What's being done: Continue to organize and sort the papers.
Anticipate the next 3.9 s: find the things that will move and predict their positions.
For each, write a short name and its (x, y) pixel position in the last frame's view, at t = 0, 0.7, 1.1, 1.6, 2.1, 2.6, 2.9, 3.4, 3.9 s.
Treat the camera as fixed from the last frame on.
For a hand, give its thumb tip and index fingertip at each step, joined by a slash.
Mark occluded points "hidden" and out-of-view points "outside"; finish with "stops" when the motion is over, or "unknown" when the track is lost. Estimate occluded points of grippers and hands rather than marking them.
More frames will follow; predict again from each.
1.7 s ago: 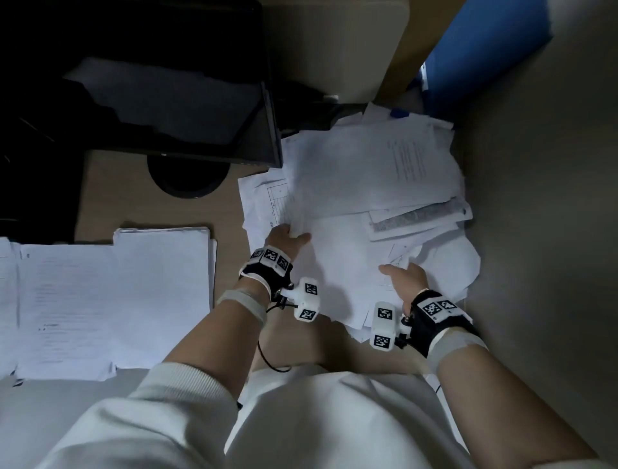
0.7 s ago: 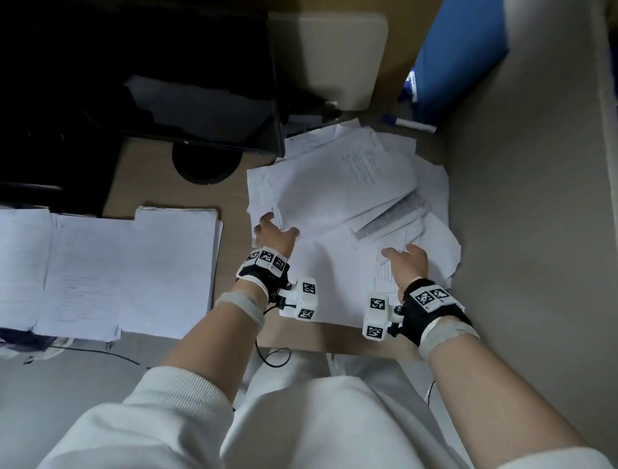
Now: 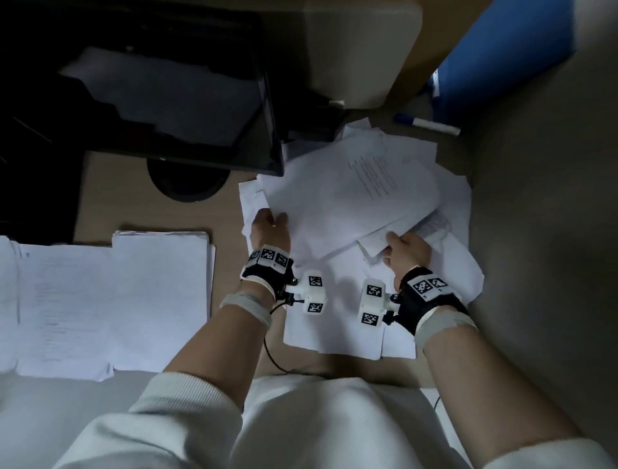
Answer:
bunch of white papers with a yellow-highlighted printed sheet: (352, 203) (366, 242) (347, 221) (339, 269) (341, 256) (351, 255) (363, 263) (390, 286) (398, 250)
left hand: (282, 216)/(278, 223) (311, 297)/(302, 294) (296, 298)/(276, 286) (268, 266)/(288, 276) (277, 232)/(299, 251) (321, 259)/(295, 243) (315, 269)/(308, 261) (330, 283)/(315, 271) (318, 268)/(317, 285)
right hand: (386, 235)/(386, 247) (409, 240)/(424, 217) (392, 221)/(380, 220) (342, 302)/(343, 302) (386, 276)/(354, 253) (372, 264)/(404, 264) (394, 268)/(397, 276) (432, 303)/(446, 292) (434, 277)/(428, 289)

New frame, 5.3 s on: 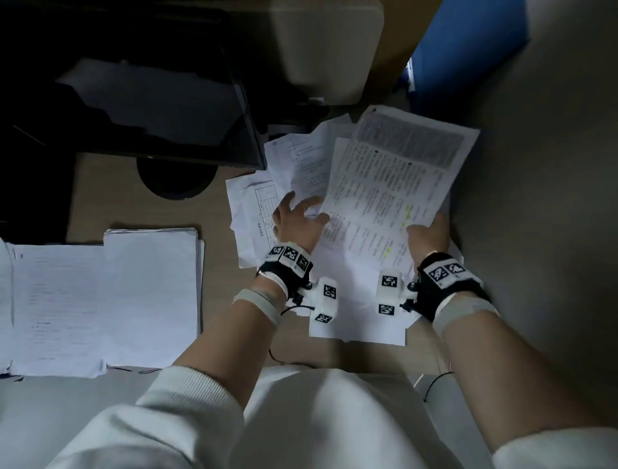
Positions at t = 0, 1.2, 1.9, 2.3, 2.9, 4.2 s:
bunch of white papers with a yellow-highlighted printed sheet: (386, 198) (380, 246) (345, 267) (370, 262) (368, 249) (381, 245)
white sheet with a printed table: (263, 213) (263, 213) (263, 213) (263, 213) (263, 213) (302, 212)
left hand: (331, 214)/(327, 199) (339, 250)/(338, 248) (310, 283)/(304, 276) (322, 278)/(315, 285) (303, 259)/(300, 257) (274, 268)/(253, 262)
right hand: (416, 230)/(425, 214) (412, 262)/(414, 244) (372, 276)/(375, 270) (406, 280)/(412, 274) (393, 261)/(409, 261) (416, 258)/(418, 246)

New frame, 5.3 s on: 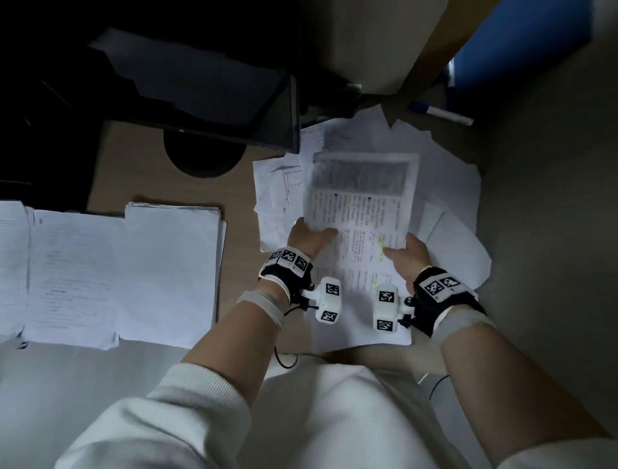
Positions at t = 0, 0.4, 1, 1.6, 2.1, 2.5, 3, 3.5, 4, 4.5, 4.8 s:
bunch of white papers with a yellow-highlighted printed sheet: (359, 240) (334, 225) (343, 225) (377, 219) (362, 211) (369, 232) (373, 262) (363, 232) (362, 231) (375, 259) (367, 260)
left hand: (332, 233)/(314, 227) (319, 250)/(319, 261) (321, 232)/(314, 237) (332, 217)/(300, 193) (326, 211)/(299, 207) (326, 238)/(325, 231) (336, 267)/(332, 259) (338, 236)/(311, 222) (339, 224)/(330, 221) (361, 252)/(348, 249) (351, 254)/(336, 256)
right hand: (388, 250)/(391, 238) (376, 203)/(365, 187) (361, 215)/(378, 205) (391, 232)/(416, 224) (374, 227)/(409, 224) (382, 252)/(396, 244) (395, 278)/(416, 279) (394, 245)/(423, 233) (378, 220)/(399, 213) (392, 260)/(411, 256) (386, 268)/(389, 258)

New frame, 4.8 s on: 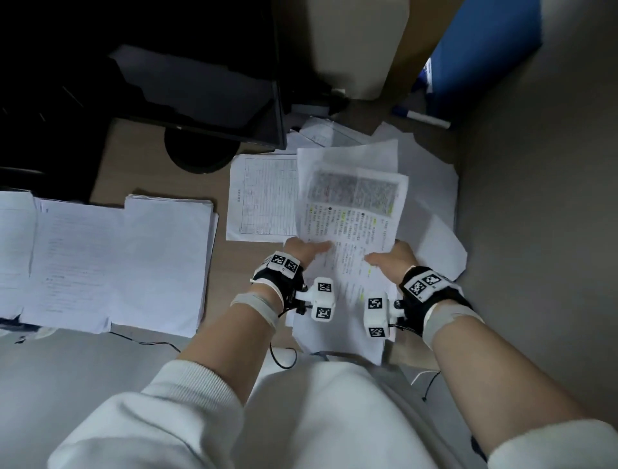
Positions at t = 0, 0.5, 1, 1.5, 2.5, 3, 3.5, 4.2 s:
bunch of white papers with a yellow-highlighted printed sheet: (348, 250) (285, 228) (292, 219) (295, 246) (321, 261) (306, 254) (302, 232) (304, 225)
left hand: (332, 242)/(319, 245) (283, 249)/(279, 257) (275, 226)/(276, 236) (270, 247)/(271, 260) (300, 254)/(292, 257) (294, 242)/(282, 243) (290, 236)/(285, 243) (275, 219)/(275, 224)
right hand: (365, 257)/(369, 249) (322, 201)/(313, 200) (323, 186)/(326, 170) (331, 224)/(349, 195) (368, 286)/(381, 279) (314, 263)/(323, 254) (334, 214)/(333, 204) (321, 221)/(355, 208)

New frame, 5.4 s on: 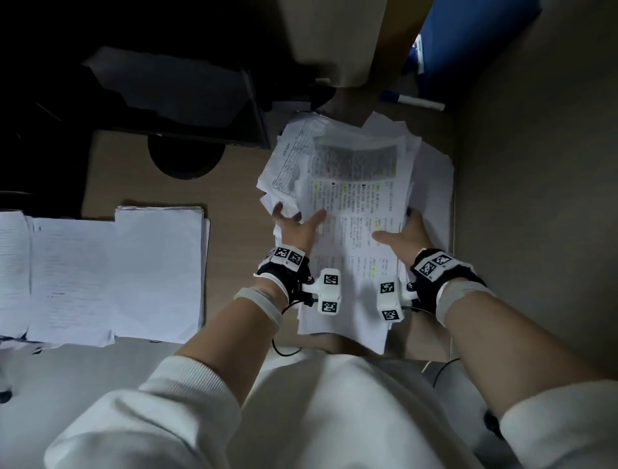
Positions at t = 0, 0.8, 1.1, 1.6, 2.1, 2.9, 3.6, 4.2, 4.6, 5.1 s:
bunch of white papers with a yellow-highlighted printed sheet: (352, 232) (336, 205) (339, 205) (331, 234) (326, 238) (367, 223) (336, 242) (361, 245) (377, 239) (353, 241)
left hand: (324, 214)/(290, 207) (332, 226)/(332, 230) (331, 218)/(331, 226) (300, 232)/(298, 238) (295, 226)/(292, 234) (357, 228)/(346, 227) (320, 242)/(308, 235) (346, 251)/(337, 245) (349, 252)/(352, 239) (313, 266)/(317, 254)
right hand: (375, 233)/(394, 216) (361, 178)/(368, 153) (367, 194)/(375, 171) (356, 218)/(369, 214) (379, 220)/(400, 214) (425, 243)/(454, 231) (392, 250)/(424, 243) (397, 257)/(409, 268) (394, 257)/(412, 254) (389, 263)/(400, 241)

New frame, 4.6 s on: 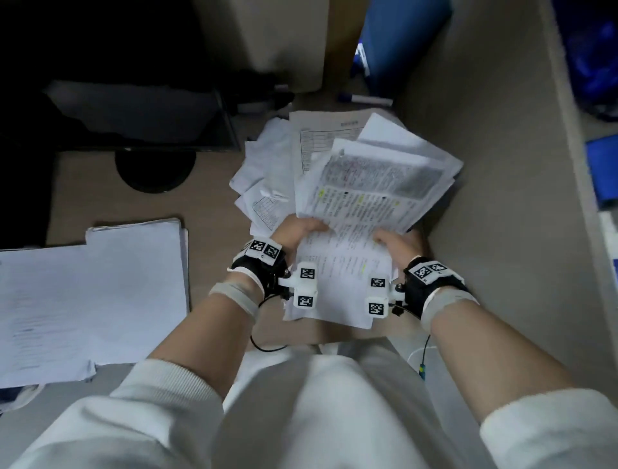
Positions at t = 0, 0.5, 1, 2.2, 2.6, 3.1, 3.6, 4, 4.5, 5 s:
bunch of white papers with a yellow-highlighted printed sheet: (352, 220) (331, 217) (284, 177) (225, 144) (263, 214) (326, 244) (311, 239) (277, 221) (272, 234) (287, 232)
left hand: (328, 234)/(330, 224) (297, 245)/(299, 234) (244, 215)/(239, 201) (175, 145)/(182, 153) (237, 223)/(238, 237) (284, 250)/(286, 256) (243, 258)/(251, 261) (204, 219)/(250, 231) (251, 250)/(250, 251) (249, 258)/(248, 259)
right hand: (370, 235)/(386, 233) (365, 234)/(372, 213) (327, 201)/(330, 186) (301, 161)/(322, 157) (313, 212)/(320, 213) (379, 255)/(388, 260) (345, 244)/(366, 251) (314, 240)/(333, 247) (313, 218)/(333, 207) (315, 241)/(319, 229)

